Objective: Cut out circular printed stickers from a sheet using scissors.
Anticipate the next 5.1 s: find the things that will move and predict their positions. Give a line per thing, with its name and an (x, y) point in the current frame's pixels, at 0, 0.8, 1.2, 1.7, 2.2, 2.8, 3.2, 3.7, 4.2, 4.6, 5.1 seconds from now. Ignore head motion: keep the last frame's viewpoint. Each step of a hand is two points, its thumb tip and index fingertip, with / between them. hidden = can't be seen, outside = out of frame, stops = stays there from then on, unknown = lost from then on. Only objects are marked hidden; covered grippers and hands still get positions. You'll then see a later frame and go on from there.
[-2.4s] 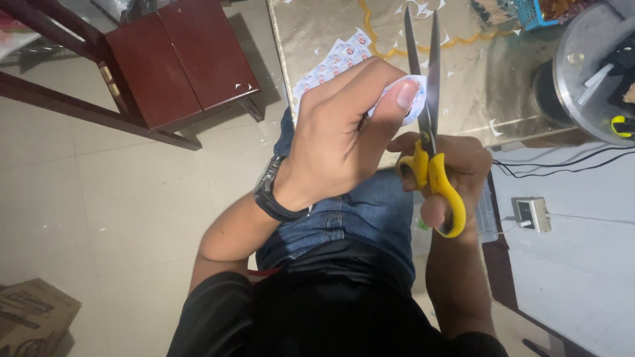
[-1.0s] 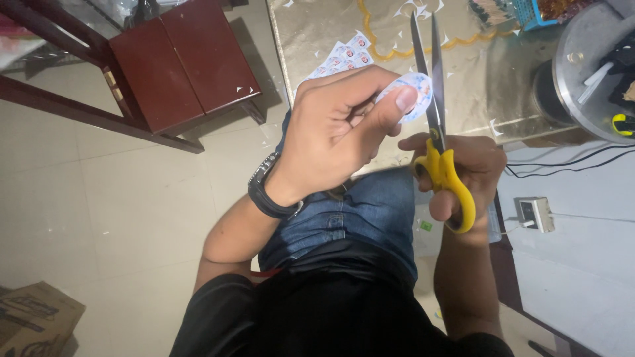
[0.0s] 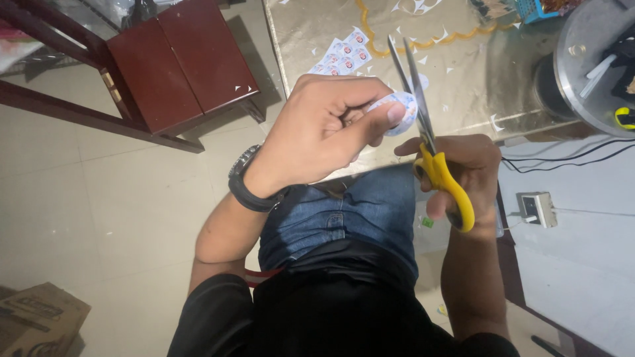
yellow-handled scissors: (429, 147) (488, 79) (485, 94) (485, 116) (482, 122) (494, 105) (510, 107) (405, 170) (396, 173) stops
round baby photo sticker: (395, 113) (357, 100) (353, 104) hidden hidden hidden hidden hidden hidden hidden hidden
baby photo sticker: hidden hidden hidden hidden (353, 113) (350, 108) (326, 93) (348, 134) (364, 144) (368, 140) (362, 140)
left hand: (399, 109)/(387, 127) (351, 99)/(352, 106) (348, 95)/(348, 91) (402, 83)/(392, 85) (358, 122)/(343, 100) (355, 117)/(353, 113) (330, 94)/(343, 106) (351, 134)/(365, 136) (368, 148)/(373, 164) (370, 148)/(376, 161) (361, 144)/(368, 147)
right hand: (440, 217)/(418, 169) (456, 95)/(473, 78) (456, 104)/(502, 94) (462, 111)/(514, 109) (462, 116)/(510, 115) (472, 113)/(518, 113) (485, 113)/(498, 104) (429, 251)/(375, 182) (417, 263)/(371, 197) (430, 264)/(369, 187) (420, 255)/(376, 191)

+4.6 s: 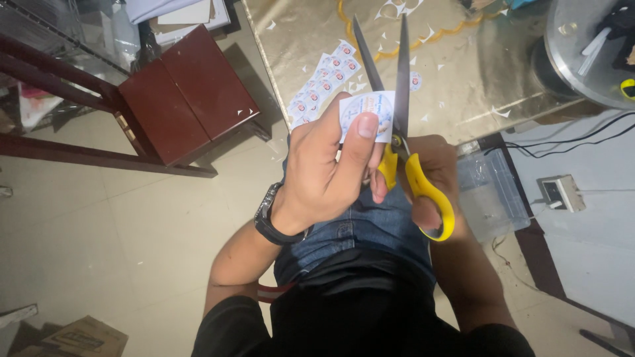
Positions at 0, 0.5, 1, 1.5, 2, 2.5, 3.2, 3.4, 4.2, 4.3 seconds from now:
yellow-handled scissors: (400, 146) (397, 146) (403, 148) (405, 149) (404, 140) (407, 147) (408, 150) (405, 148) (413, 151) (412, 148)
baby photo sticker: (367, 116) (362, 120) (366, 119) (361, 117) (352, 86) (366, 111) (364, 117) (363, 113) (376, 120) (377, 121)
left hand: (369, 122)/(377, 137) (362, 121)/(369, 127) (364, 120)/(375, 121) (365, 119)/(365, 125) (357, 93)/(364, 84) (374, 116)/(371, 107) (374, 123)/(369, 114) (373, 119)/(370, 106) (379, 118)/(375, 120) (379, 119)/(376, 123)
right hand: (435, 223)/(374, 168) (425, 218)/(381, 173) (423, 214)/(393, 173) (422, 213)/(399, 178) (410, 200)/(396, 171) (415, 211)/(396, 172) (421, 218)/(400, 174) (420, 214)/(397, 177) (436, 220)/(395, 175) (441, 213)/(393, 169)

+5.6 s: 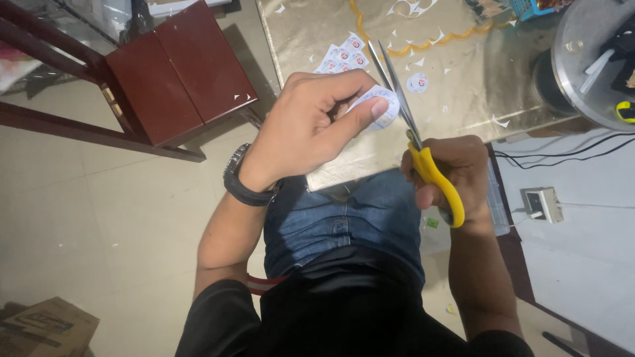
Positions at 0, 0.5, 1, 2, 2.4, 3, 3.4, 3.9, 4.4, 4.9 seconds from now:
yellow-handled scissors: (416, 142) (456, 81) (439, 56) (383, 124) (382, 126) (384, 127) (392, 133) (404, 139) (412, 142) (422, 136)
baby photo sticker: (376, 107) (380, 122) (364, 102) (350, 97) (349, 97) (349, 100) (356, 103) (365, 106) (368, 108) (353, 73)
left hand: (380, 105)/(377, 109) (381, 126)/(375, 120) (369, 109)/(366, 125) (351, 92)/(349, 107) (350, 92)/(353, 102) (350, 95)/(354, 106) (357, 98)/(343, 121) (368, 103)/(351, 120) (369, 105)/(348, 124) (351, 90)/(351, 86)
right hand: (426, 207)/(408, 173) (402, 130)/(407, 108) (383, 105)/(395, 75) (398, 185)/(365, 131) (395, 191)/(365, 132) (397, 194)/(371, 146) (404, 196)/(383, 150) (417, 200)/(395, 157) (426, 205)/(408, 167) (429, 192)/(410, 156)

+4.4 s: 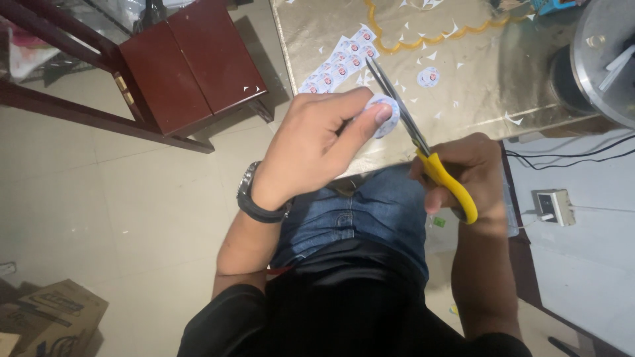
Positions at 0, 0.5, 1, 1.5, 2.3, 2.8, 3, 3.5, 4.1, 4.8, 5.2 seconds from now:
yellow-handled scissors: (423, 149) (433, 143) (426, 141) (425, 147) (429, 150) (427, 149) (427, 141) (427, 135) (427, 141) (426, 146) (489, 96)
baby photo sticker: (380, 115) (366, 79) (389, 103) (385, 108) (386, 114) (383, 112) (385, 95) (398, 103) (391, 106) (380, 109) (343, 114)
left hand: (382, 112)/(360, 130) (364, 96)/(363, 92) (378, 114)/(371, 124) (376, 118)/(363, 130) (370, 127)/(363, 129) (368, 124)/(360, 123) (383, 97)/(386, 101) (392, 98)/(396, 99) (388, 99)/(390, 102) (376, 105)/(377, 101) (340, 108)/(341, 99)
right hand: (435, 213)/(418, 173) (439, 200)/(420, 162) (433, 210)/(409, 160) (431, 216)/(411, 163) (445, 215)/(418, 168) (449, 216)/(412, 174) (442, 213)/(407, 168) (457, 209)/(400, 157) (456, 210)/(408, 160) (434, 203)/(414, 173) (460, 110)/(477, 111)

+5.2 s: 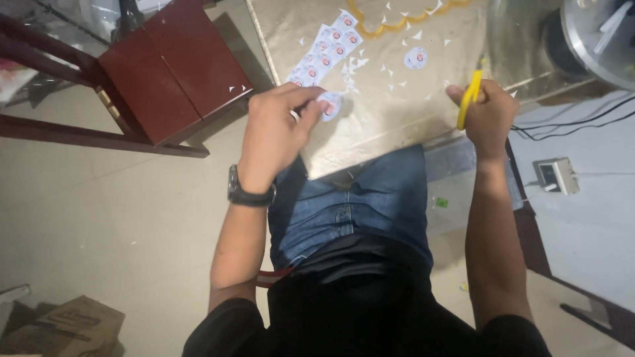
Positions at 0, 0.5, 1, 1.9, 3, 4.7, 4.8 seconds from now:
yellow-handled scissors: (477, 75) (497, 74) (489, 78) (485, 78) (482, 82) (455, 136) (465, 151)
baby photo sticker: (326, 105) (386, 75) hidden hidden hidden hidden hidden
strip of small stickers: (325, 60) (325, 60) (325, 60) (325, 60) (345, 43) hidden hidden
left hand: (322, 100)/(322, 90) (378, 69)/(378, 66) (415, 49)/(412, 30) (417, 74)/(443, 48) (344, 63)/(338, 35) (317, 51)/(303, 50) (320, 56)/(307, 46)
right hand: (448, 92)/(466, 91) (457, 78)/(506, 68) (452, 82)/(502, 76) (450, 84)/(504, 77) (450, 88)/(501, 77) (430, 145)/(433, 140) (441, 157)/(442, 152)

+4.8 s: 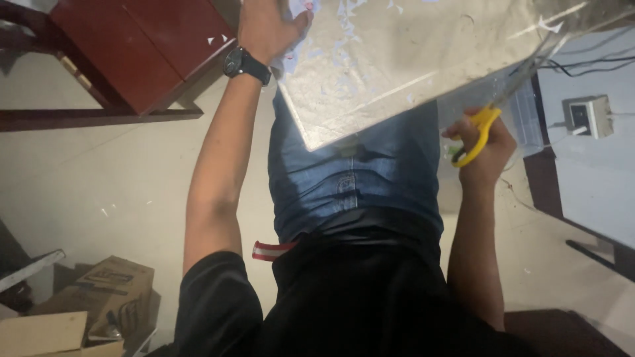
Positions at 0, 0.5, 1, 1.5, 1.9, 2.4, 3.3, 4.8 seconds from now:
yellow-handled scissors: (491, 111) (487, 131) (440, 99) (435, 87) (440, 90) (441, 97) (437, 99) (439, 103)
square baby photo sticker: hidden hidden outside (403, 29) (409, 34) (410, 37) (399, 55) (389, 68)
left hand: (310, 8)/outside outside (370, 15)/(367, 29) (416, 56)/(428, 43) (424, 59)/(436, 66) (408, 52)/(403, 57) (392, 60)/(393, 63) (387, 66)/(378, 76)
right hand: (462, 120)/(463, 113) (465, 135)/(461, 134) (433, 155)/(420, 107) (437, 168)/(405, 96) (457, 173)/(403, 105) (464, 182)/(404, 112) (460, 188)/(405, 113) (467, 183)/(418, 126)

